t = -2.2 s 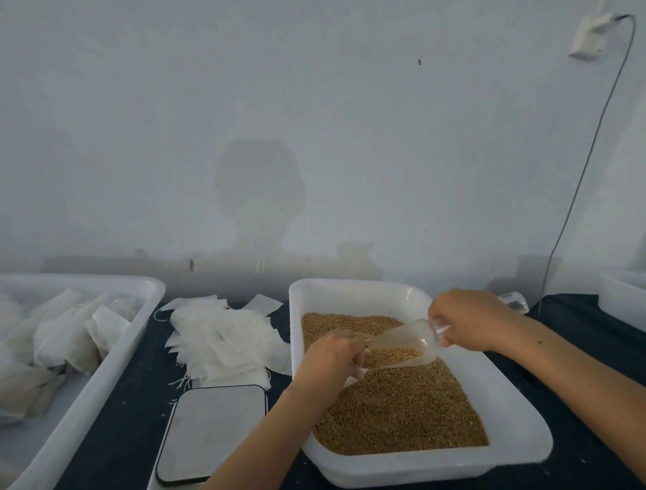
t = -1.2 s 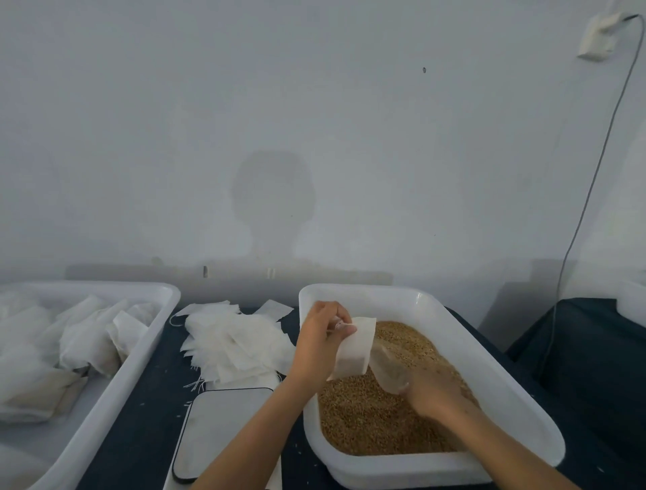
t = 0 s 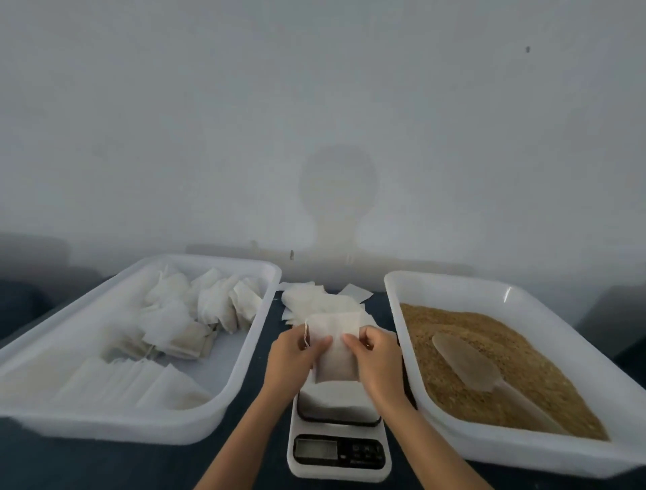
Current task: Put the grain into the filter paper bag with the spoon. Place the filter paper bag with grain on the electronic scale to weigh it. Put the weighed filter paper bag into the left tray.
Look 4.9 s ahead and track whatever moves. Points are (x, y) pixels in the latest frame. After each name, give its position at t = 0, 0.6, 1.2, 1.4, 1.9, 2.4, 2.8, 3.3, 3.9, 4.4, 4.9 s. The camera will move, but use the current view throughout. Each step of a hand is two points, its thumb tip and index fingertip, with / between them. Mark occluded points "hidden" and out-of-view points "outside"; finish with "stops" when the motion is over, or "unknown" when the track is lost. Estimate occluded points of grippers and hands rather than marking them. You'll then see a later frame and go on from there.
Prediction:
white filter paper bag: (334, 347) (340, 369) (341, 372) (341, 372) (341, 372) (306, 325) (190, 358) (179, 382) stops
left hand: (329, 337)/(322, 350) (331, 354)/(317, 345) (282, 345)/(280, 338) (280, 347)/(279, 339) (328, 346)/(319, 331) (307, 319)/(298, 321) (186, 332)/(181, 328) (189, 394)/(189, 392) (185, 390)/(184, 364) (214, 307)/(215, 305) (214, 313)/(215, 313)
right hand: (344, 332)/(356, 352) (355, 360)/(356, 359) (384, 353)/(372, 341) (384, 353)/(371, 341) (354, 353)/(354, 339) (316, 312)/(316, 295) (225, 314)/(212, 310) (198, 390)/(202, 395) (202, 366)/(190, 373) (334, 307)/(334, 306) (349, 306)/(345, 316)

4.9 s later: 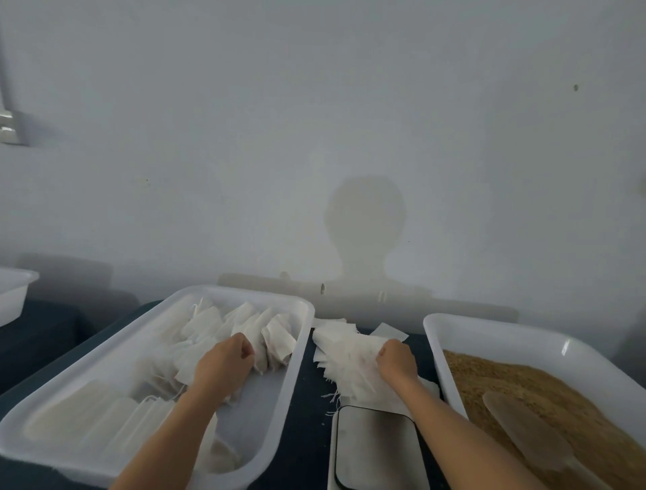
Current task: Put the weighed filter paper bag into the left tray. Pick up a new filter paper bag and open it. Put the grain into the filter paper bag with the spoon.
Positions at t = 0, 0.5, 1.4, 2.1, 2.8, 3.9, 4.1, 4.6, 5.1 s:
clear plastic scoop: (542, 445) (542, 445) (542, 445) (547, 447) (585, 440) (601, 435) (594, 431) (593, 411) (581, 388)
white filter paper bag: (365, 352) (458, 305) (528, 413) (520, 398) (478, 371) (492, 396) (498, 409) (502, 417) (503, 416)
left hand: (247, 354)/(248, 354) (335, 322)/(339, 321) (524, 407)/(531, 395) (525, 412)/(529, 408) (502, 388)/(503, 380) (496, 380)/(498, 380) (499, 400)/(498, 400) (510, 413)/(503, 402) (506, 406)/(500, 397)
right hand: (386, 353)/(382, 363) (480, 311)/(473, 310) (527, 416)/(529, 428) (565, 403)/(555, 428) (629, 445)/(634, 439) outside outside (640, 415)/(643, 397) (630, 370)/(617, 358)

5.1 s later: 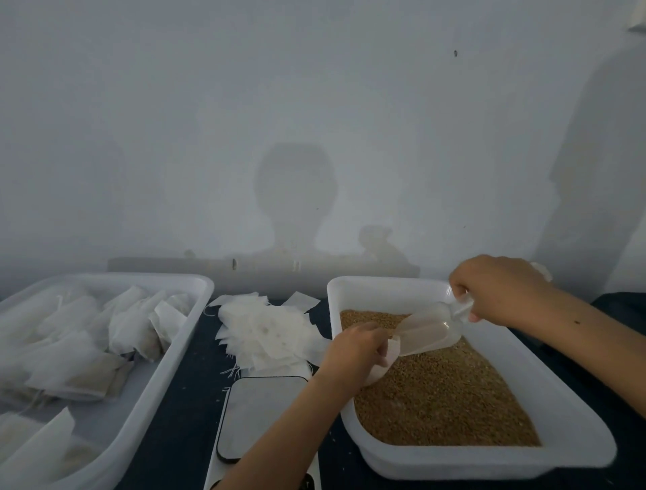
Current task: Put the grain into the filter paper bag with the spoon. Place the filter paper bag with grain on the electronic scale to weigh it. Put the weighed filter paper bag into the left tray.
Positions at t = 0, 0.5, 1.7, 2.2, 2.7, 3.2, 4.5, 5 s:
clear plastic scoop: (439, 325) (448, 360) (416, 383) stops
white filter paper bag: (384, 361) (375, 344) (263, 374) (272, 395) (271, 400) (271, 400) (80, 374) (52, 464)
left hand: (384, 352)/(381, 344) (362, 317)/(360, 324) (263, 363)/(252, 351) (260, 374)/(251, 374) (211, 371)/(213, 368) (199, 375)/(208, 371) (102, 339)/(96, 322) (97, 443)/(102, 427)
right hand: (472, 304)/(464, 295) (464, 360)/(472, 358) (266, 368)/(275, 387) (270, 389)/(287, 394) (306, 375)/(304, 361) (309, 376)/(305, 365) (128, 334)/(105, 332) (101, 433)/(113, 425)

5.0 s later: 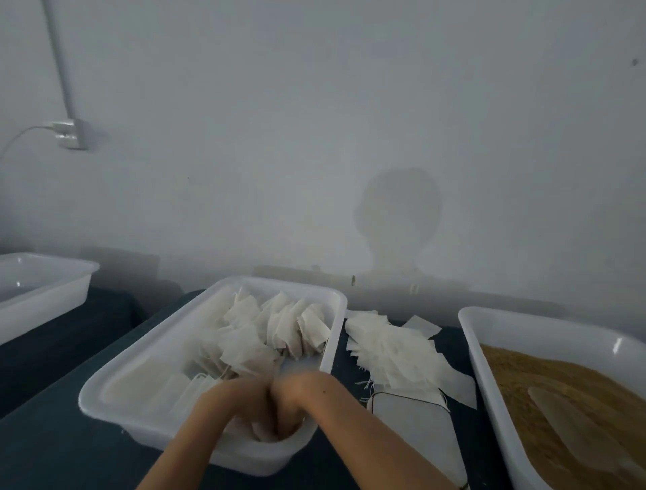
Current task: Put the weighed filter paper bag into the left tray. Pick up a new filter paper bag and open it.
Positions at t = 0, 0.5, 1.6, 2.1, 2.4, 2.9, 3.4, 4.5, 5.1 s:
white filter paper bag: (264, 429) (277, 414) stops
white filter paper bag: hidden hidden (403, 316) (535, 358) (585, 416) (563, 425) (563, 425) (579, 416) (560, 461)
left hand: (274, 421)/(272, 409) (277, 409)/(274, 389) (320, 312)/(324, 310) (502, 319)/(491, 316) (573, 383)/(562, 392) (578, 386)/(578, 399) (569, 390)/(571, 403) (572, 401)/(566, 419) (559, 410)/(560, 397)
right hand: (284, 414)/(289, 410) (284, 397)/(285, 400) (414, 318)/(420, 330) (548, 340)/(535, 330) (576, 389)/(571, 397) (569, 383)/(563, 401) (567, 389)/(561, 401) (581, 408)/(582, 400) (612, 480)/(625, 415)

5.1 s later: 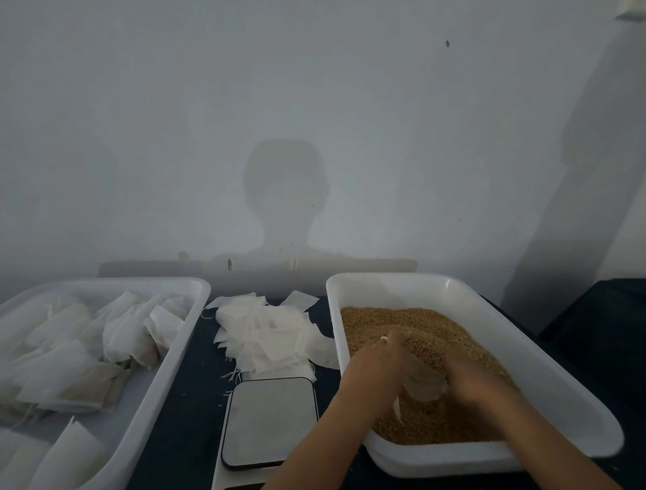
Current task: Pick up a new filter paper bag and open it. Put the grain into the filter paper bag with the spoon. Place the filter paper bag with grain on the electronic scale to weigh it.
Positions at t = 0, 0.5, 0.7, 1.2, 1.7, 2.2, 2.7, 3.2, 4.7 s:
clear plastic scoop: (425, 382) (473, 357) (454, 363) (454, 350) (451, 336) (439, 321) (443, 300) (425, 369) (419, 376)
white filter paper bag: (396, 399) (370, 315) (370, 320) (384, 342) (389, 344) (387, 354) (383, 357) (374, 338) (277, 392)
left hand: (394, 354)/(396, 342) (372, 343)/(380, 313) (370, 334)/(382, 317) (377, 344)/(383, 342) (390, 352)/(385, 343) (391, 353)/(385, 346) (379, 330)/(378, 328) (358, 310)/(354, 321) (264, 383)/(250, 395)
right hand: (435, 400)/(445, 343) (495, 347)/(493, 352) (473, 346)/(475, 354) (469, 369)/(471, 357) (479, 343)/(472, 329) (469, 308)/(454, 304) (475, 288)/(460, 280) (439, 377)/(449, 384) (285, 385)/(288, 395)

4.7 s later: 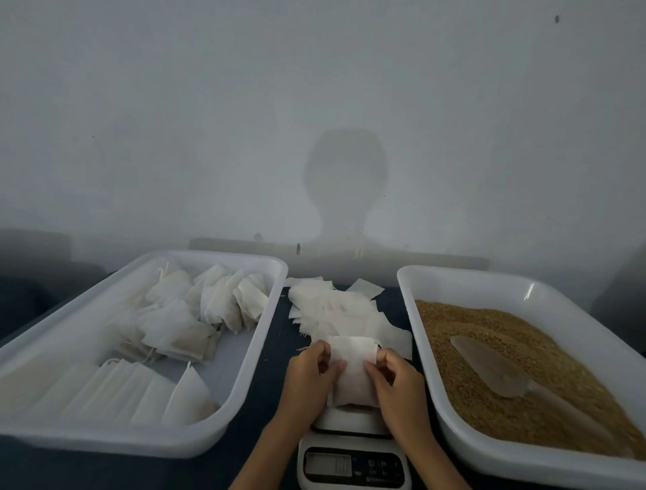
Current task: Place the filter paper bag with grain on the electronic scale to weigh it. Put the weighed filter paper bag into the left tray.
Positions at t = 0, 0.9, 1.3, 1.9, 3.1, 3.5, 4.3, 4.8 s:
white filter paper bag: (354, 371) (352, 375) (352, 375) (351, 369) (100, 335) (104, 335) (84, 341) (84, 341)
left hand: (344, 360)/(333, 369) (286, 353)/(287, 348) (292, 355)/(294, 347) (360, 355)/(336, 324) (84, 344)/(85, 316) (68, 333)/(89, 296) (220, 282)/(222, 280) (225, 306)/(228, 304)
right hand: (364, 365)/(367, 374) (396, 362)/(387, 350) (392, 362)/(383, 349) (359, 356)/(361, 338) (117, 352)/(123, 348) (93, 360)/(99, 363) (354, 310)/(350, 312) (377, 321)/(376, 320)

